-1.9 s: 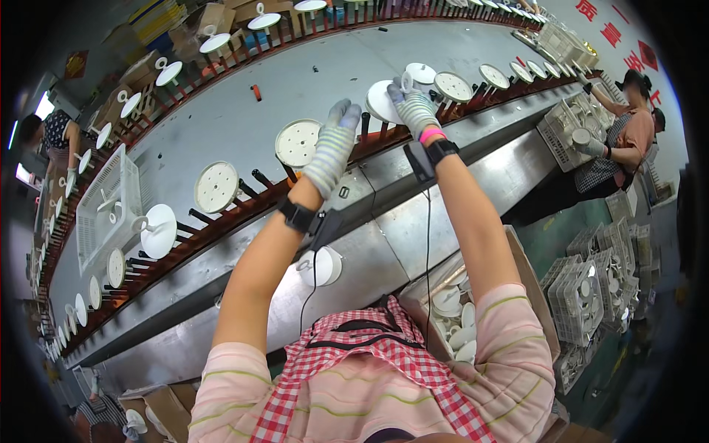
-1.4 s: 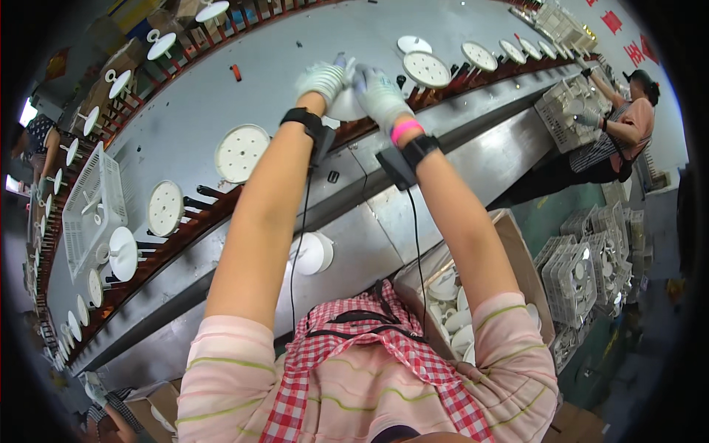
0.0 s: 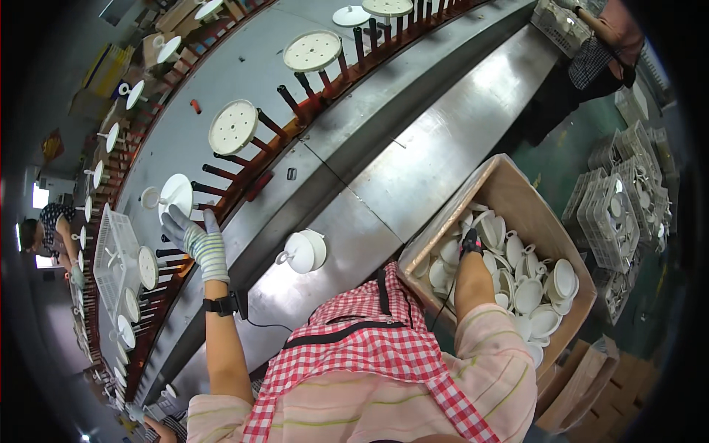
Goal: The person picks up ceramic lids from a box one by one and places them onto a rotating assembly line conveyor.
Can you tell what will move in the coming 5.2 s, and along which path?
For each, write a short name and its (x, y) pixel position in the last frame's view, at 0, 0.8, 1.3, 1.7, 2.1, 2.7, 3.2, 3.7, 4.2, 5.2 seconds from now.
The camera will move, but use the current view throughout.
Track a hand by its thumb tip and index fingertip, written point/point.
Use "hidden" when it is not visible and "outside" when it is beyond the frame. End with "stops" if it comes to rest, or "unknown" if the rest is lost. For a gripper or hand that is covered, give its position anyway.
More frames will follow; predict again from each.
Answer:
white ceramic lid with ring handle: (175, 199) (121, 335) (121, 335) (121, 335) (121, 335) (121, 335) (121, 335) (121, 335) (121, 335) hidden
white ceramic lid with ring handle: hidden (392, 238) (190, 178) (216, 148) (229, 148) (157, 370) stops
white ceramic lid with ring handle: hidden hidden hidden hidden hidden hidden (457, 247) (313, 87) (169, 253) (201, 247)
left hand: (204, 210)/(169, 205) (384, 244)/(394, 225) (279, 116)/(281, 105) (248, 82)/(255, 91) (228, 119)/(226, 119) (236, 265)/(237, 261) (259, 289)/(262, 287) (294, 236)/(295, 229) (288, 90)/(290, 79) (227, 149)/(224, 149)
right hand: (461, 207)/(463, 212) (447, 224)/(434, 199) (313, 78)/(315, 60) (268, 98)/(269, 77) (237, 101)/(250, 98) (460, 202)/(454, 207) (465, 241)/(465, 243) (418, 70)/(406, 53) (325, 54)/(316, 50) (228, 147)/(244, 144)

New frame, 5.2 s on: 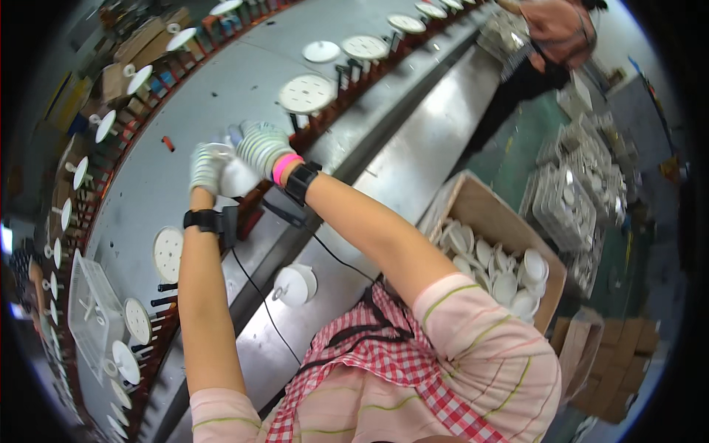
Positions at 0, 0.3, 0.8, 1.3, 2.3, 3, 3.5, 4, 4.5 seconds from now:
white ceramic lid with ring handle: (237, 173) (170, 188) (138, 428) stops
white ceramic lid with ring handle: hidden hidden hidden (451, 253) (226, 147) (179, 224) (177, 282) (173, 287) (173, 414)
left hand: (226, 150)/(221, 151) (172, 177)/(165, 165) (247, 290)/(239, 275) (363, 284)/(357, 256) (211, 257)/(218, 223) (186, 172)/(195, 162) (171, 210)/(160, 216) (152, 274)/(138, 268) (232, 319)/(216, 305)
right hand: (237, 134)/(250, 138) (390, 206)/(382, 202) (438, 242)/(441, 240) (467, 248)/(464, 236) (248, 119)/(255, 102) (203, 156)/(205, 149) (168, 209)/(180, 203) (314, 301)/(305, 278) (435, 244)/(437, 233)

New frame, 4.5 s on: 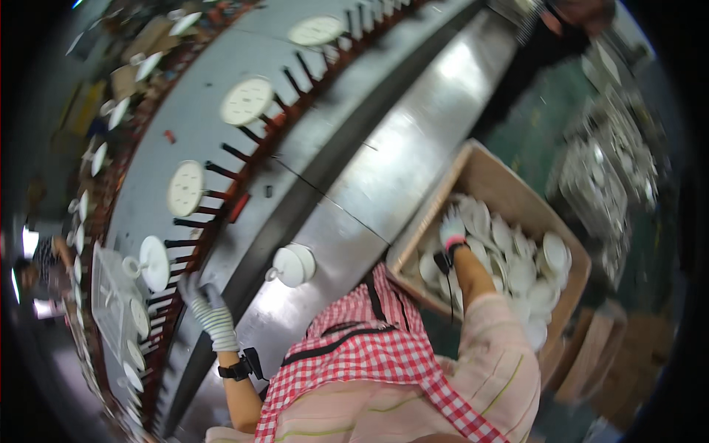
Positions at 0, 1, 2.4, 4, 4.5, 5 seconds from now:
white ceramic lid with ring handle: hidden (311, 132) (169, 218) (146, 369) stops
white ceramic lid with ring handle: hidden hidden hidden (154, 145) (166, 202) (194, 192)
left hand: (204, 291)/(190, 278) (237, 164)/(243, 142) (152, 222)/(148, 213) (173, 203)/(180, 186) (171, 173)/(168, 163) (171, 186)/(168, 179)
right hand: (438, 226)/(441, 214) (258, 151)/(257, 128) (342, 217)/(330, 206) (210, 73)/(204, 63) (163, 159)/(168, 148) (158, 180)/(166, 167)

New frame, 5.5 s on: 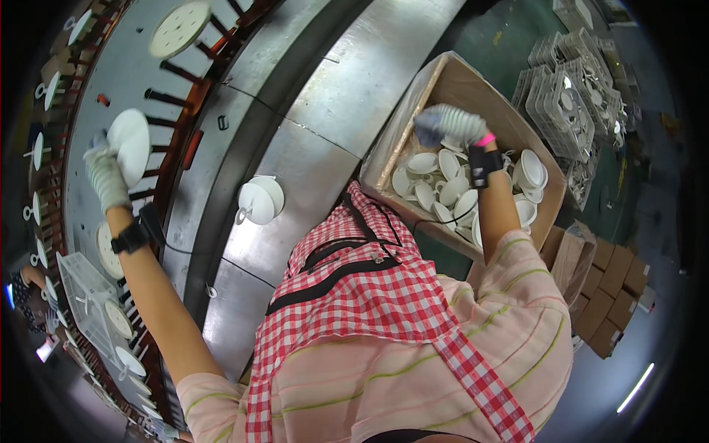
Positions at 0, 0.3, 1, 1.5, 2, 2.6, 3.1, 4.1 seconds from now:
white ceramic lid with ring handle: (127, 147) (133, 160) (119, 415) stops
white ceramic lid with ring handle: hidden hidden (444, 143) (179, 143) (80, 145) (114, 148) (97, 181) (141, 401)
left hand: (103, 135)/(105, 128) (127, 153)/(123, 155) (238, 277)/(212, 217) (84, 366)/(77, 317) (32, 252)/(41, 216) (55, 206)/(54, 195) (64, 270)/(56, 258) (296, 402)/(268, 350)
right hand: (417, 122)/(423, 136) (417, 161)/(414, 157) (515, 165)/(476, 138) (87, 326)/(63, 298) (42, 211)/(35, 178) (39, 202)/(49, 181) (442, 192)/(433, 202) (443, 379)/(448, 328)

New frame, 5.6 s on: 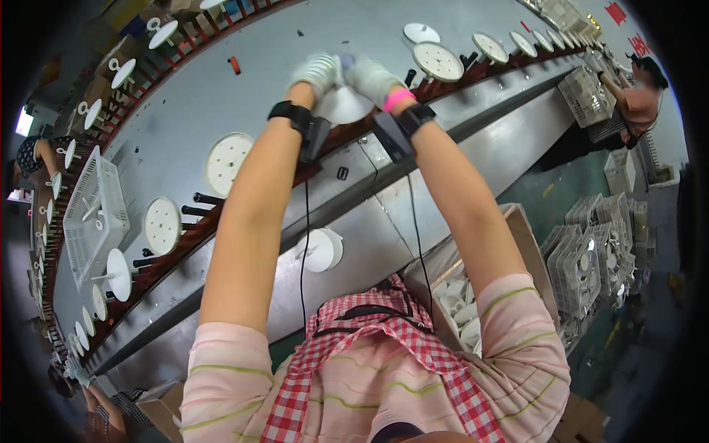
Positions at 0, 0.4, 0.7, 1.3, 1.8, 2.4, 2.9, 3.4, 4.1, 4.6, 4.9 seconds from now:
white ceramic lid with ring handle: (345, 100) (374, 110) (422, 144) (95, 318) stops
white ceramic lid with ring handle: hidden hidden hidden (574, 288) (518, 216) (422, 58) (387, 77) (406, 105) (450, 131) (146, 288) (146, 288)
white ceramic lid with ring handle: hidden hidden hidden hidden hidden hidden hidden hidden hidden (581, 214) (540, 81)
left hand: (333, 82)/(329, 68) (375, 95)/(371, 77) (425, 146)/(409, 123) (467, 235)/(469, 223) (523, 217)/(502, 188) (408, 128)/(395, 102) (383, 54)/(375, 51) (408, 87)/(400, 82) (462, 131)/(435, 121) (564, 216)/(546, 188) (536, 153)/(511, 124)
right hand: (343, 72)/(341, 66) (454, 143)/(449, 137) (540, 238)/(539, 233) (571, 286)/(575, 281) (524, 220)/(527, 196) (428, 45)/(436, 43) (393, 61)/(394, 55) (508, 173)/(494, 166) (528, 223)/(528, 220) (557, 232)/(566, 202) (537, 78)/(540, 72)

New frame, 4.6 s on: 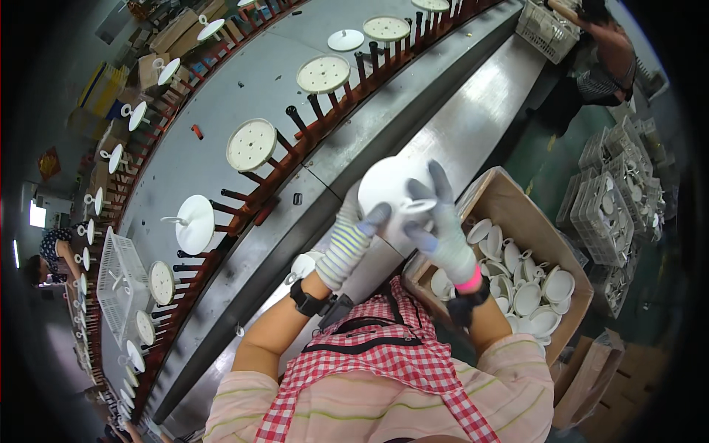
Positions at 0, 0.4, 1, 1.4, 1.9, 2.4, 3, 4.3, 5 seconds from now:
white ceramic lid with ring handle: (394, 197) (297, 68) (253, 101) (287, 100) (316, 142) (289, 178) (217, 198) stops
white ceramic lid with ring handle: hidden hidden hidden hidden hidden hidden (500, 211) (201, 153) (249, 246)
left hand: (391, 205)/(377, 173) (272, 167)/(273, 141) (251, 85)/(249, 90) (282, 88)/(278, 87) (311, 129)/(294, 132) (279, 171)/(273, 177) (331, 227)/(318, 205) (166, 153)/(185, 154) (222, 252)/(214, 244)
right hand: (409, 222)/(420, 177) (311, 60)/(321, 47) (257, 80)/(264, 77) (287, 76)/(291, 76) (495, 198)/(494, 198) (481, 216)/(480, 213) (507, 219)/(511, 214) (195, 137)/(201, 118) (291, 299)/(284, 290)

